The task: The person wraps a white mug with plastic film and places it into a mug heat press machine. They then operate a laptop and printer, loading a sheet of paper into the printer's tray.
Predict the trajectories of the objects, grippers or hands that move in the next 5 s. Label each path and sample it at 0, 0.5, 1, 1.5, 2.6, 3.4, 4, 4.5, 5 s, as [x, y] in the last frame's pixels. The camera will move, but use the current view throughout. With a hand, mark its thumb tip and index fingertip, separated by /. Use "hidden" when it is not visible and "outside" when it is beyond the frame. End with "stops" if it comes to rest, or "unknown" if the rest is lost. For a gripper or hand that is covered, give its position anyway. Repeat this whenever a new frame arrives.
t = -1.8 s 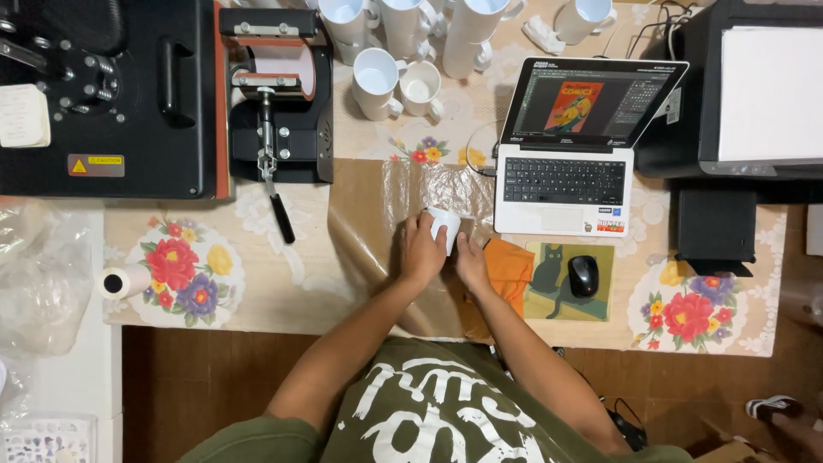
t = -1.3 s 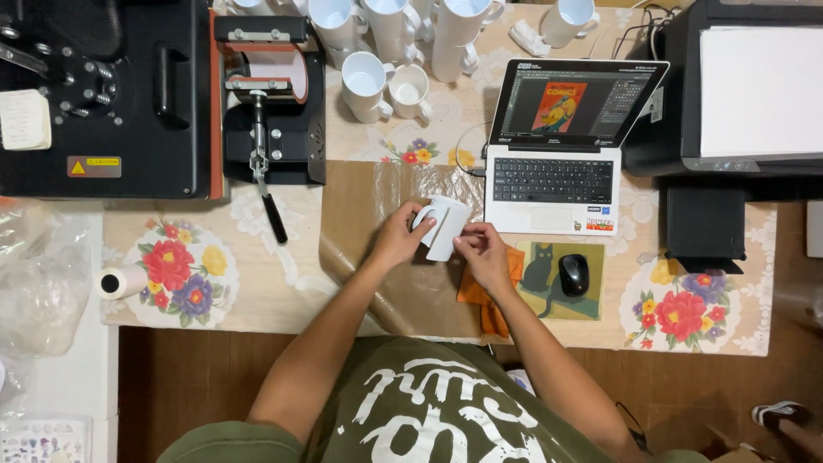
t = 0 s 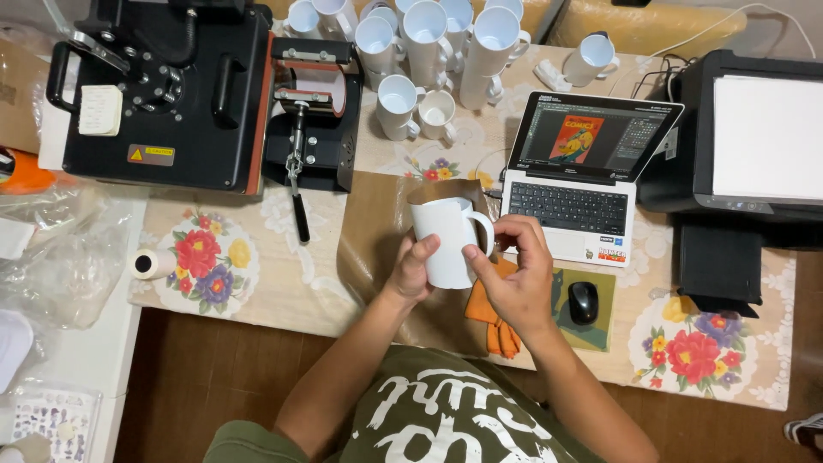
white mug with transfer paper: [446, 242] [450, 241] [451, 249] [447, 246] [447, 251] [444, 247] [460, 236] [427, 237] [381, 183]
brown wrapping film strip: [446, 190] [450, 192] [448, 199] [442, 195] [441, 201] [447, 200] [473, 193] [436, 198] [385, 148]
left hand: [439, 242]/[452, 216] [459, 250]/[447, 211] [458, 262]/[453, 218] [457, 272]/[450, 216] [469, 289]/[462, 213] [457, 286]/[453, 216] [414, 222]/[429, 224] [378, 302]/[366, 298] [356, 296]/[350, 282]
right hand: [468, 247]/[491, 230] [471, 255]/[498, 231] [465, 270]/[468, 266] [463, 276]/[469, 274] [475, 273]/[494, 259] [471, 273]/[491, 271] [481, 249]/[496, 253] [444, 247]/[460, 250] [386, 200]/[405, 203]

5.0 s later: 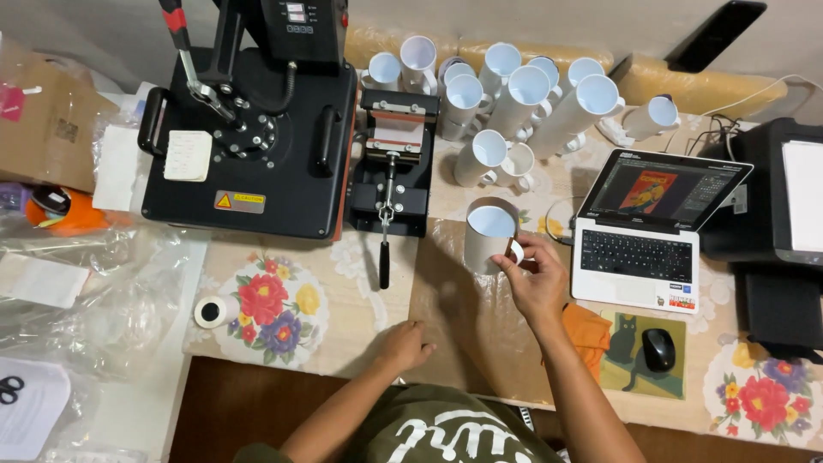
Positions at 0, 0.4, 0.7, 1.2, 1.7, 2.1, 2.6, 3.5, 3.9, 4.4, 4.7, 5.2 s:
white mug with transfer paper: [489, 238] [477, 252] [486, 278] [527, 313] [540, 310] [536, 300] [546, 291] [580, 318] [584, 317] [590, 324] [586, 318] [528, 240]
brown wrapping film strip: [494, 205] [482, 220] [493, 249] [535, 286] [548, 283] [543, 274] [552, 265] [587, 293] [591, 290] [598, 298] [595, 292] [530, 205]
stack of two white mugs: [481, 158] [481, 158] [481, 158] [485, 156] [480, 155] [474, 158] [503, 188] [566, 172] [561, 170] [558, 165] stops
left hand: [432, 345]/[420, 329] [434, 311]/[427, 299] [469, 229]/[455, 202] [494, 175]/[479, 131] [492, 176]/[470, 126] [488, 185]/[459, 141] [516, 214]/[493, 167] [564, 194]/[549, 158] [560, 196]/[543, 155] [554, 192]/[539, 147] [552, 216]/[528, 169] [463, 311]/[440, 275]
right hand: [495, 255]/[513, 258] [482, 268]/[498, 271] [490, 297]/[506, 299] [532, 336]/[541, 343] [546, 331]/[552, 335] [544, 321]/[553, 327] [553, 310]/[567, 319] [585, 340]/[592, 344] [590, 338]/[597, 343] [597, 347]/[603, 352] [592, 343]/[600, 345] [533, 255]/[552, 258]

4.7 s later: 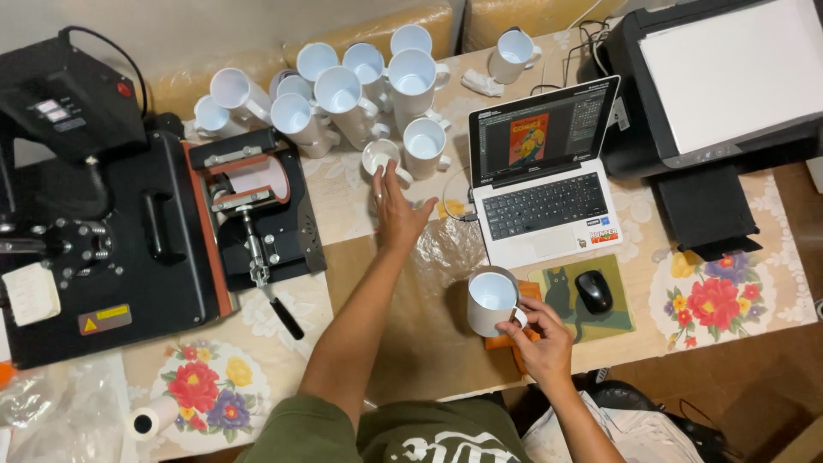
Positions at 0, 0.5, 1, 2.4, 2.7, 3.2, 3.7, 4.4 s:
white mug with transfer paper: [491, 301] [394, 251] [328, 207] [296, 176] [290, 175] [284, 174] [290, 171] [345, 230]
brown wrapping film strip: [492, 270] [383, 215] [311, 187] [281, 169] [275, 168] [271, 170] [280, 165] [331, 210]
mug press lever with black grip: [287, 318] [287, 318] [281, 319] [296, 315] [294, 315] [294, 317] [263, 322] [263, 322]
left hand: [435, 201]/[391, 163] [374, 335]/[338, 308] [297, 332]/[267, 316] [322, 324]/[306, 322] [321, 324]/[306, 322] [316, 338]/[297, 325] [151, 143]/[67, 129] [176, 260]/[167, 244]
right hand: [502, 326]/[512, 324] [404, 265]/[423, 263] [336, 211]/[344, 198] [305, 185]/[305, 165] [300, 186]/[300, 167] [295, 185]/[292, 165] [301, 180]/[298, 162] [354, 240]/[364, 226]

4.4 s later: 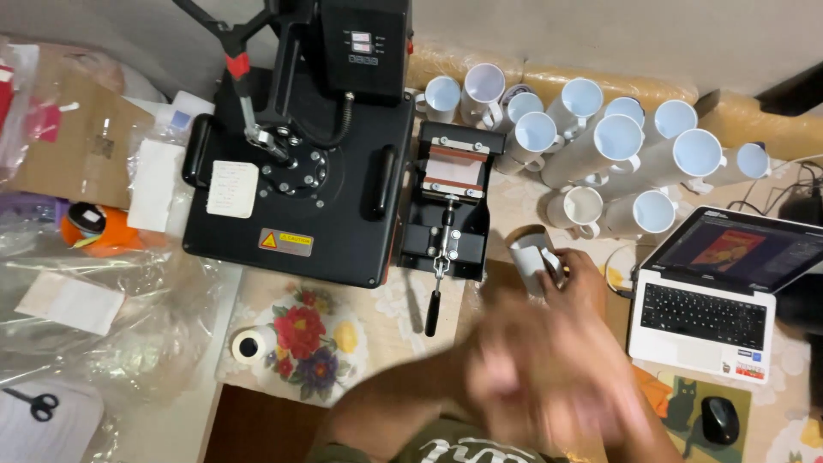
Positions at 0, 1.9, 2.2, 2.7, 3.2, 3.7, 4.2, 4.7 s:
white mug with transfer paper: [534, 260] [572, 328] [561, 320] [533, 243] [501, 186] [492, 187] [490, 182] [483, 177]
brown wrapping film strip: [527, 235] [563, 292] [549, 280] [521, 210] [496, 173] [483, 178] [482, 174] [473, 172]
mug press lever with black grip: [432, 314] [432, 314] [432, 314] [426, 298] stops
left hand: [561, 268]/[559, 250] outside [455, 327]/[454, 322] [444, 305]/[429, 297] [435, 297]/[430, 307] [437, 294]/[432, 304] stops
right hand: [540, 273]/[556, 265] [580, 345]/[594, 341] [567, 332]/[586, 333] [542, 254]/[559, 248] [508, 200]/[519, 184] [507, 202]/[506, 183] [506, 196]/[502, 175] [498, 193]/[495, 172]

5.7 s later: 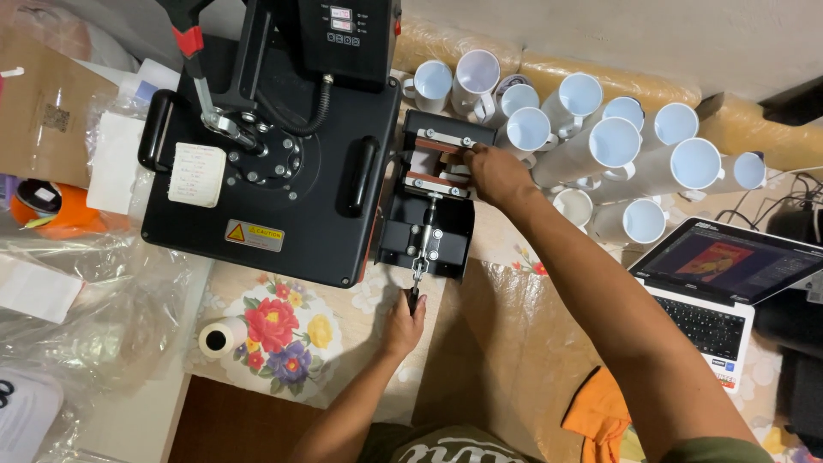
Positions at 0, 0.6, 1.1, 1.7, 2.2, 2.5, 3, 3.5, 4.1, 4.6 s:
white mug with transfer paper: [453, 168] [433, 165] [431, 163] [446, 159] stops
brown wrapping film strip: [444, 162] [426, 157] [423, 154] [447, 175] stops
mug press lever with black grip: [413, 301] [413, 301] [413, 302] [422, 256] [435, 177] [432, 175] [429, 168] [438, 196] stops
orange gloves: [598, 413] [598, 413] [598, 413] [598, 413] [598, 413] [598, 413] [606, 408] [592, 419] [612, 441] outside
left hand: [424, 296]/[415, 298] [425, 297]/[415, 300] [424, 296]/[414, 300] [432, 266]/[422, 246] [449, 180]/[446, 171] [445, 180]/[444, 174] [447, 190]/[439, 155] [560, 372]/[544, 330] [607, 429]/[602, 407] outside
right hand: [477, 179]/[473, 164] [449, 176]/[450, 161] [445, 172]/[448, 160] [515, 288]/[517, 269] [492, 427]/[491, 412] [507, 414]/[507, 394] [587, 419]/[622, 394] [593, 414]/[595, 397] [610, 435]/[604, 410] [637, 454]/[672, 401]

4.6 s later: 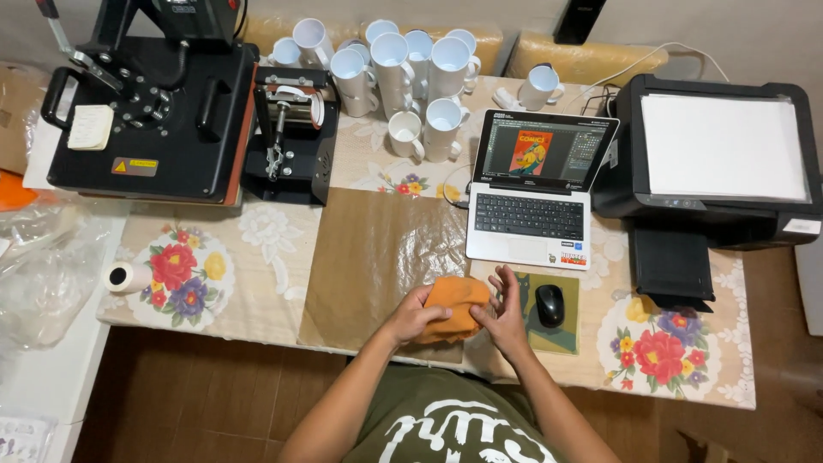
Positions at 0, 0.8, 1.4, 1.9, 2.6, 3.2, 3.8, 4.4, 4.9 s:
orange gloves: [453, 309] [432, 295] [387, 241] stops
black computer mouse: [549, 305] [549, 305] [547, 305] [545, 301] [539, 292] stops
left hand: [457, 314]/[456, 304] [433, 290]/[431, 284] [446, 264]/[424, 245] [468, 313]/[445, 251] [465, 310]/[445, 249] [468, 313]/[445, 250] [466, 314]/[445, 249] [465, 314]/[444, 250] [459, 311]/[445, 249]
right hand: [468, 307]/[505, 267] [433, 301]/[437, 282] [537, 317]/[555, 291] [531, 316]/[542, 290] [531, 307]/[534, 284] stops

